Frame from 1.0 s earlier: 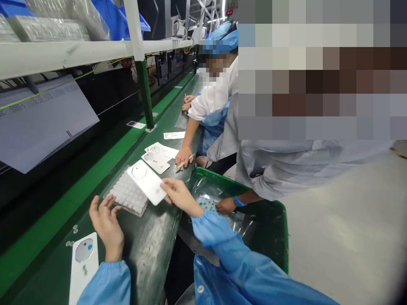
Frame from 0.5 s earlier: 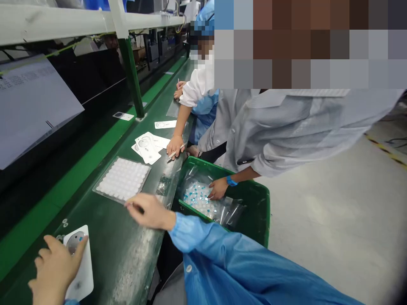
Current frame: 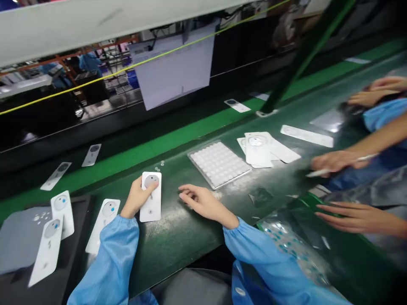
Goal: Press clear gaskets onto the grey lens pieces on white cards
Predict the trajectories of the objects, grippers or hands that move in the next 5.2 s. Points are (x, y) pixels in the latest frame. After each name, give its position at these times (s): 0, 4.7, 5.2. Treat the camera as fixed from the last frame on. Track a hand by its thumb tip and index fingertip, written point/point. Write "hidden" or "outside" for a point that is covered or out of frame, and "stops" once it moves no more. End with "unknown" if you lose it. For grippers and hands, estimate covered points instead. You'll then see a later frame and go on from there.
right hand: (180, 196)/(177, 194) (150, 199)/(157, 197) (152, 192)/(156, 190)

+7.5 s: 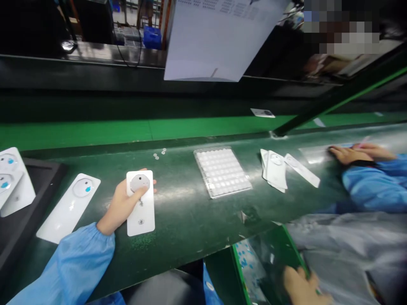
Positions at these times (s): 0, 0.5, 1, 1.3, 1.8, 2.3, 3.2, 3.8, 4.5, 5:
white card with grey lens piece: (141, 202) (132, 208) (125, 208) (125, 205) (132, 208) (129, 215) (130, 216) (132, 210) stops
small clear gasket: (156, 156) (156, 156) (155, 165) (155, 170) (156, 181) (156, 196) (154, 192) (155, 193) (149, 191) (148, 191)
left hand: (151, 184)/(144, 170) (148, 184)/(142, 170) (143, 183)/(136, 167) (142, 182)/(131, 166) (147, 187)/(144, 173) (158, 198)/(162, 198) (155, 193)/(159, 194) (158, 197)/(158, 190) (156, 195)/(131, 162) (153, 197)/(130, 166)
right hand: (281, 251)/(273, 241) (162, 170)/(161, 167) (157, 167)/(155, 170) (167, 265)/(161, 244) (170, 233)/(168, 233) (158, 195)/(156, 201) (160, 197)/(153, 195) (156, 193)/(157, 198) (150, 191)/(153, 197) (147, 194)/(157, 191)

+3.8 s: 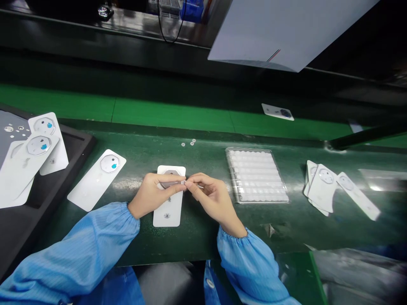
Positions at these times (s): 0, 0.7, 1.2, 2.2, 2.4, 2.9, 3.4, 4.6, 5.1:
white card with grey lens piece: (169, 197) (171, 196) (172, 195) (149, 109) (143, 91) stops
white card with grey lens piece: (21, 169) (21, 169) (21, 169) (27, 175) (13, 165) (155, 208) (160, 206) (166, 209) (161, 204)
left hand: (186, 187)/(186, 180) (185, 185)/(162, 145) (182, 186)/(159, 149) (36, 175)/outside (30, 170)/outside (170, 185)/(167, 175) (170, 187)/(170, 172) (176, 189)/(172, 171) (169, 185)/(164, 164)
right hand: (186, 183)/(184, 188) (180, 180)/(180, 186) (176, 182)/(185, 181) unknown

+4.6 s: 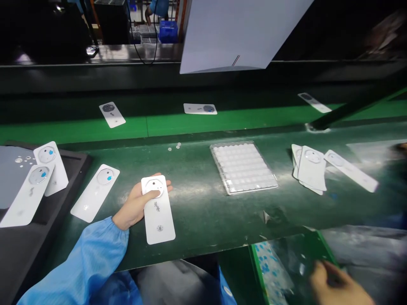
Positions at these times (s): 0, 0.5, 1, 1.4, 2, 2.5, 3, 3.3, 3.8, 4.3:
white card with grey lens piece: (158, 209) (151, 206) (154, 202) (166, 211) (162, 212) (160, 213) (162, 213) (158, 212) (117, 167) (71, 116)
white card with grey lens piece: (200, 108) (200, 108) (200, 108) (200, 108) (200, 108) (200, 108) (200, 108) (200, 108) (200, 108) (146, 101)
small clear gasket: (170, 149) (172, 154) (173, 167) (175, 180) (178, 207) (173, 198) (171, 198) hidden hidden hidden
left hand: (164, 190)/(161, 175) (158, 187)/(154, 170) (160, 185)/(143, 165) (173, 205)/(178, 197) (176, 209)/(181, 200) (174, 205)/(160, 169) (171, 204)/(153, 169) (169, 195)/(161, 174) unknown

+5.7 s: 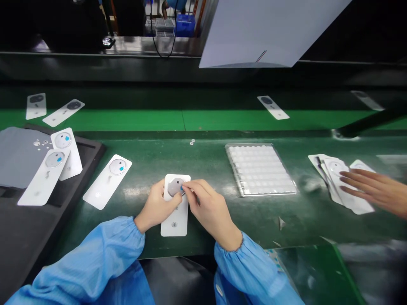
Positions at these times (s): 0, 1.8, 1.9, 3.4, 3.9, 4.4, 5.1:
white card with grey lens piece: (176, 205) (190, 198) (203, 201) hidden hidden hidden hidden
left hand: (182, 194)/(181, 190) (190, 185)/(180, 180) (197, 189)/(186, 183) outside/(402, 204) outside/(398, 204) outside (198, 181)/(199, 180)
right hand: (187, 189)/(180, 189) (350, 232)/(325, 237) (282, 212)/(275, 220) unknown

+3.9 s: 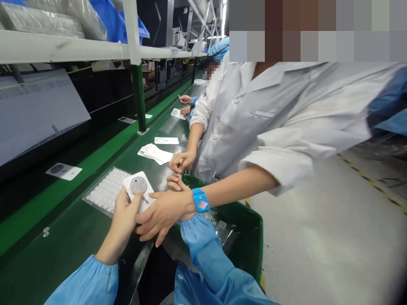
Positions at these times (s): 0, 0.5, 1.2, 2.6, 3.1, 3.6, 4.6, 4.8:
white card with grey lens piece: (142, 195) (132, 159) (132, 159) (132, 159) (132, 159) (132, 159) hidden hidden
white card with grey lens piece: (64, 171) (64, 171) (64, 171) hidden hidden hidden outside outside
left hand: (147, 187)/(143, 183) (153, 184)/(153, 183) (64, 285)/(73, 275) unknown

